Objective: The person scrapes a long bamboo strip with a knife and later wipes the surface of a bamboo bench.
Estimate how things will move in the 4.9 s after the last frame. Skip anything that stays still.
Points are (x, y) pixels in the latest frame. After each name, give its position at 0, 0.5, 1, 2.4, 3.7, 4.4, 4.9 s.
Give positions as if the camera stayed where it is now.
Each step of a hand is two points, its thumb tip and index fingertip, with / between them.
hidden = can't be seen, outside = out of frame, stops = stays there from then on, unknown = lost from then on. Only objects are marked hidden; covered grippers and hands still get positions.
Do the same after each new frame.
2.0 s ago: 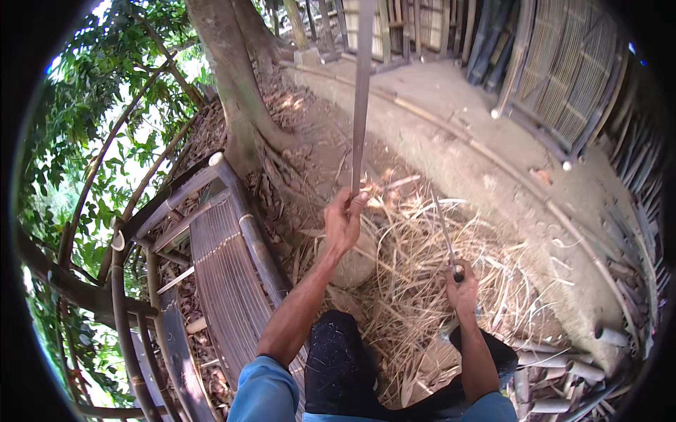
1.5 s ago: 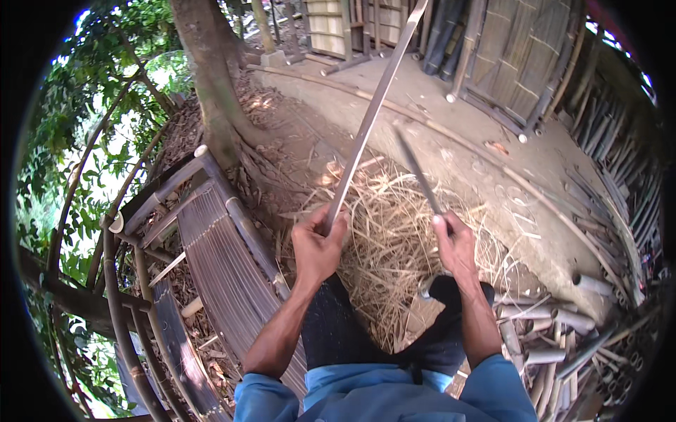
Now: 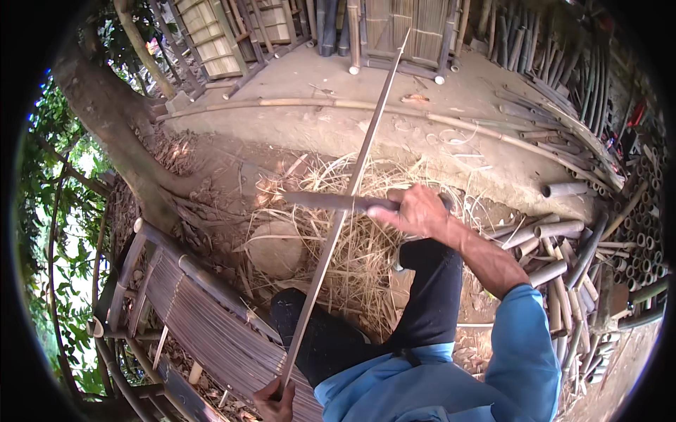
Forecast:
long knife with dark handle: (354, 203) (336, 265) (381, 148) (411, 149) (337, 273) (364, 174) (323, 261)
long thin bamboo strip: (340, 216) (314, 239) (349, 229) (335, 233) (323, 267) (345, 244) (315, 242)
left hand: (290, 381)/(289, 383) (314, 313)/(318, 302) (318, 368)/(320, 363) (315, 355)/(314, 347) (322, 330)/(321, 311) (329, 331)/(325, 312) (321, 281)/(321, 266)
right hand: (381, 204)/(395, 202) (355, 272)/(375, 258) (393, 179)/(404, 194) (409, 185)/(417, 196) (360, 282)/(380, 265) (355, 196)/(355, 202) (350, 267)/(366, 255)

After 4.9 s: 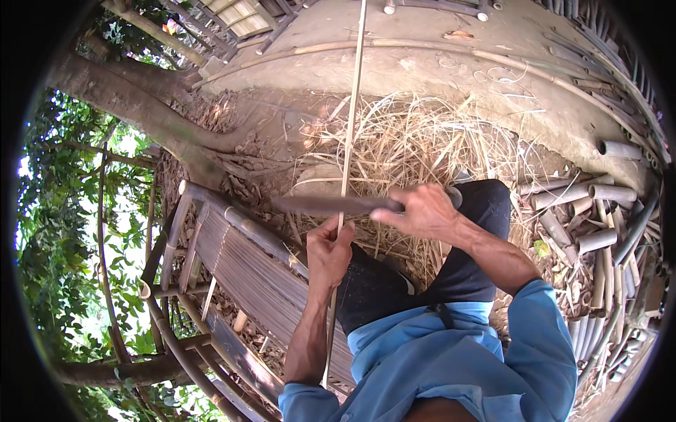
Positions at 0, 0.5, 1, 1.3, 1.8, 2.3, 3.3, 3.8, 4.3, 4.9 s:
long knife with dark handle: (354, 205) (366, 205) (390, 183) (437, 109) (421, 128) (364, 233) (485, 92) (357, 207) (390, 133) (392, 116)
long thin bamboo strip: (345, 185) (355, 177) (377, 167) (392, 165) (375, 193) (359, 193) (398, 195) (359, 194) (378, 188) (366, 198)
left hand: (351, 226)/(352, 210) (355, 238)/(358, 226) (350, 282)/(355, 272) (340, 331)/(342, 319) (350, 284)/(352, 270) (361, 262)/(361, 244) (338, 355)/(341, 347) (353, 280)/(359, 268) (347, 327)/(350, 321) (344, 301)/(355, 295)
right hand: (380, 211)/(401, 199) (390, 203)/(412, 198) (410, 182)/(427, 173) (453, 115)/(466, 122) (436, 146)/(446, 164) (391, 230)/(411, 218) (472, 80)/(481, 108) (378, 219)/(404, 207) (405, 147)/(427, 154) (414, 134)/(428, 144)

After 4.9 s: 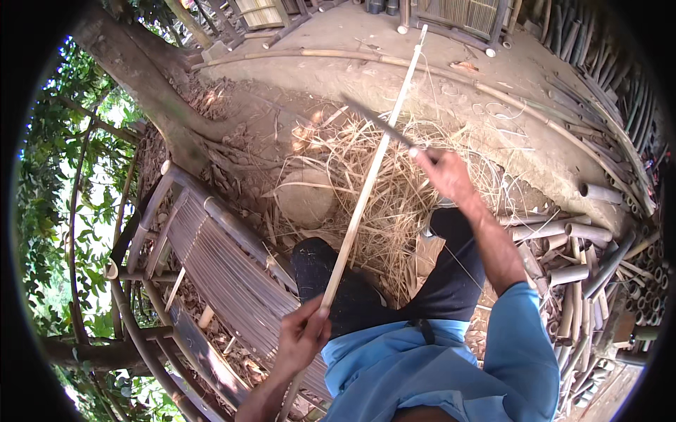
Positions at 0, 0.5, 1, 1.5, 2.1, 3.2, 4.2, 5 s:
long knife with dark handle: (393, 133) (366, 191) (442, 99) (394, 162) (318, 213) (273, 233) (335, 202) (285, 217)
long thin bamboo strip: (359, 209) (357, 210) (376, 217) (209, 299) (238, 240) (278, 219) (287, 234) (272, 232)
left hand: (327, 311)/(337, 306) (332, 299)/(341, 294) (288, 376)/(288, 366) (130, 370)/(113, 372) (137, 312)/(167, 286) (209, 221)/(236, 210) (176, 235)/(202, 239) (175, 248)/(208, 246)
right hand: (413, 153)/(421, 165) (385, 207)/(407, 207) (445, 114)/(455, 124) (377, 166)/(376, 170) (343, 233)/(339, 213) (313, 222)/(319, 214) (345, 220)/(350, 216) (316, 224)/(321, 218)

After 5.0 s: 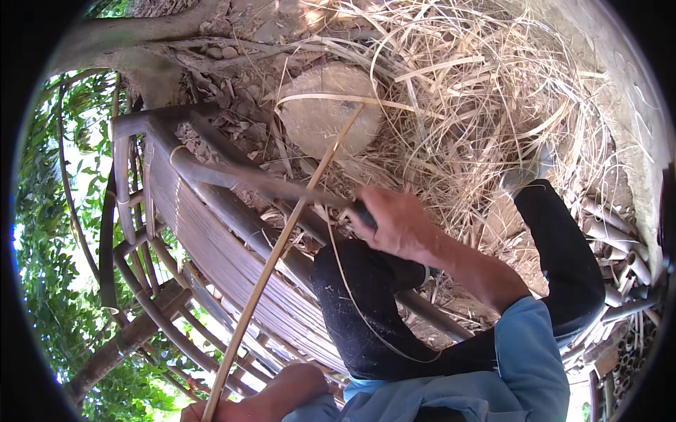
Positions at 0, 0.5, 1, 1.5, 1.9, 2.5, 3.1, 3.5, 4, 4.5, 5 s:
long knife with dark handle: (296, 193) (346, 115) (351, 154) (293, 186) (372, 120) (288, 186) (379, 107) (343, 132) (377, 106) (408, 129) (418, 191)
long thin bamboo strip: (272, 258) (279, 244) (266, 267) (274, 264) (287, 246) (269, 260) (264, 256) (274, 258) (175, 349) outside (210, 349)
right hand: (355, 207)/(366, 193) (380, 149)/(388, 141) (370, 174)/(382, 165) (359, 197)/(370, 186) (387, 142)/(395, 139) (355, 199)/(364, 186) (402, 143)/(410, 138) (372, 160)/(383, 153) (397, 139)/(407, 130) (428, 172)/(442, 171) (429, 224)/(445, 224)

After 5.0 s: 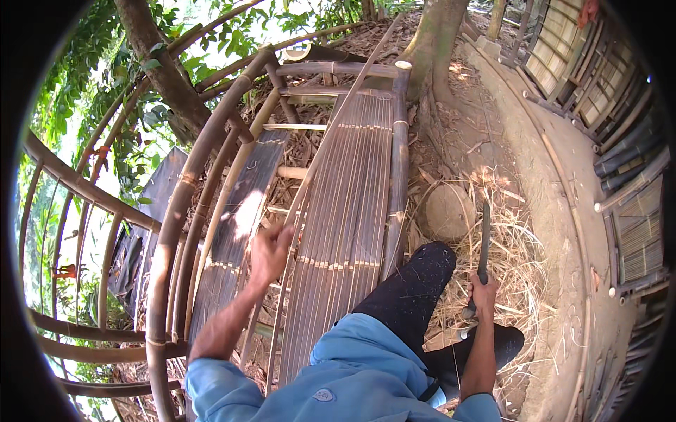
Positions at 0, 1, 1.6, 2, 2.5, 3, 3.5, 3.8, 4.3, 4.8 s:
long knife with dark handle: (484, 255) (459, 246) (462, 245) (459, 246) (458, 246) (455, 247) (452, 247) (454, 234) (380, 200) (315, 238)
long thin bamboo strip: (312, 174) (310, 200) (287, 201) (300, 207) (304, 211) (294, 209) (298, 219) (294, 229) (286, 262) (286, 273)
left hand: (290, 228)/(289, 229) (305, 246)/(299, 240) (283, 233)/(278, 227) (292, 240)/(293, 237) (303, 234)/(303, 230) (294, 206)/(296, 210) (296, 219)/(295, 219) (291, 231)/(283, 225) (282, 280)/(270, 277) (291, 278)/(270, 278)
right hand: (472, 273)/(475, 279) (454, 271)/(456, 277) (453, 271)/(456, 276) (449, 271)/(453, 277) (449, 272)/(453, 278) (447, 273)/(449, 279) (448, 272)/(451, 277) (453, 263)/(459, 270) (416, 231)/(423, 219) (379, 229)/(365, 215)

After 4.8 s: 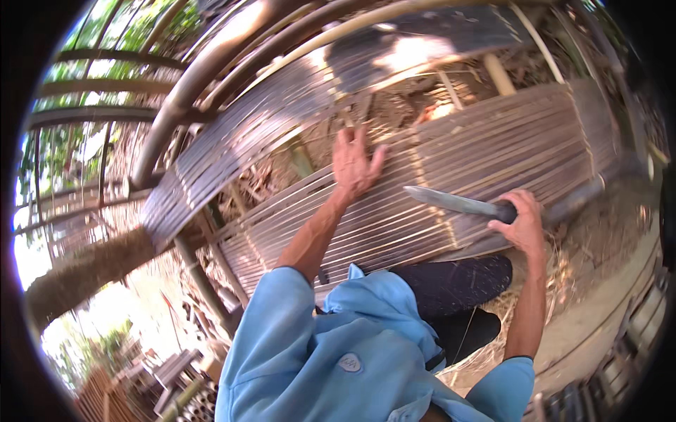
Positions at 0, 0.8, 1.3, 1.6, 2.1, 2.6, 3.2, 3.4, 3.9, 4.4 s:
long knife with dark handle: (465, 205) (239, 219) stops
long thin bamboo strip: (386, 142) (283, 200) (281, 208) (281, 208) (284, 208) (273, 207) stops
long thin bamboo strip: hidden (269, 185) (269, 185) (269, 185) (269, 185) (276, 177) (285, 199) stops
left hand: (383, 149)/(365, 125) (251, 230)/(231, 229) (254, 230)/(235, 229) (254, 231)/(237, 229) (252, 233)/(237, 230) (247, 232)/(222, 231) (245, 226)/(237, 224) (243, 228)/(239, 227) stops
right hand: (496, 222)/(505, 199) (362, 168)/(361, 144) (365, 179)/(376, 160) (360, 181)/(374, 162) (359, 183)/(371, 165) (347, 147)/(359, 136) (356, 172)/(376, 157) (354, 176)/(376, 160) (345, 182)/(369, 167) (354, 175)/(372, 160)

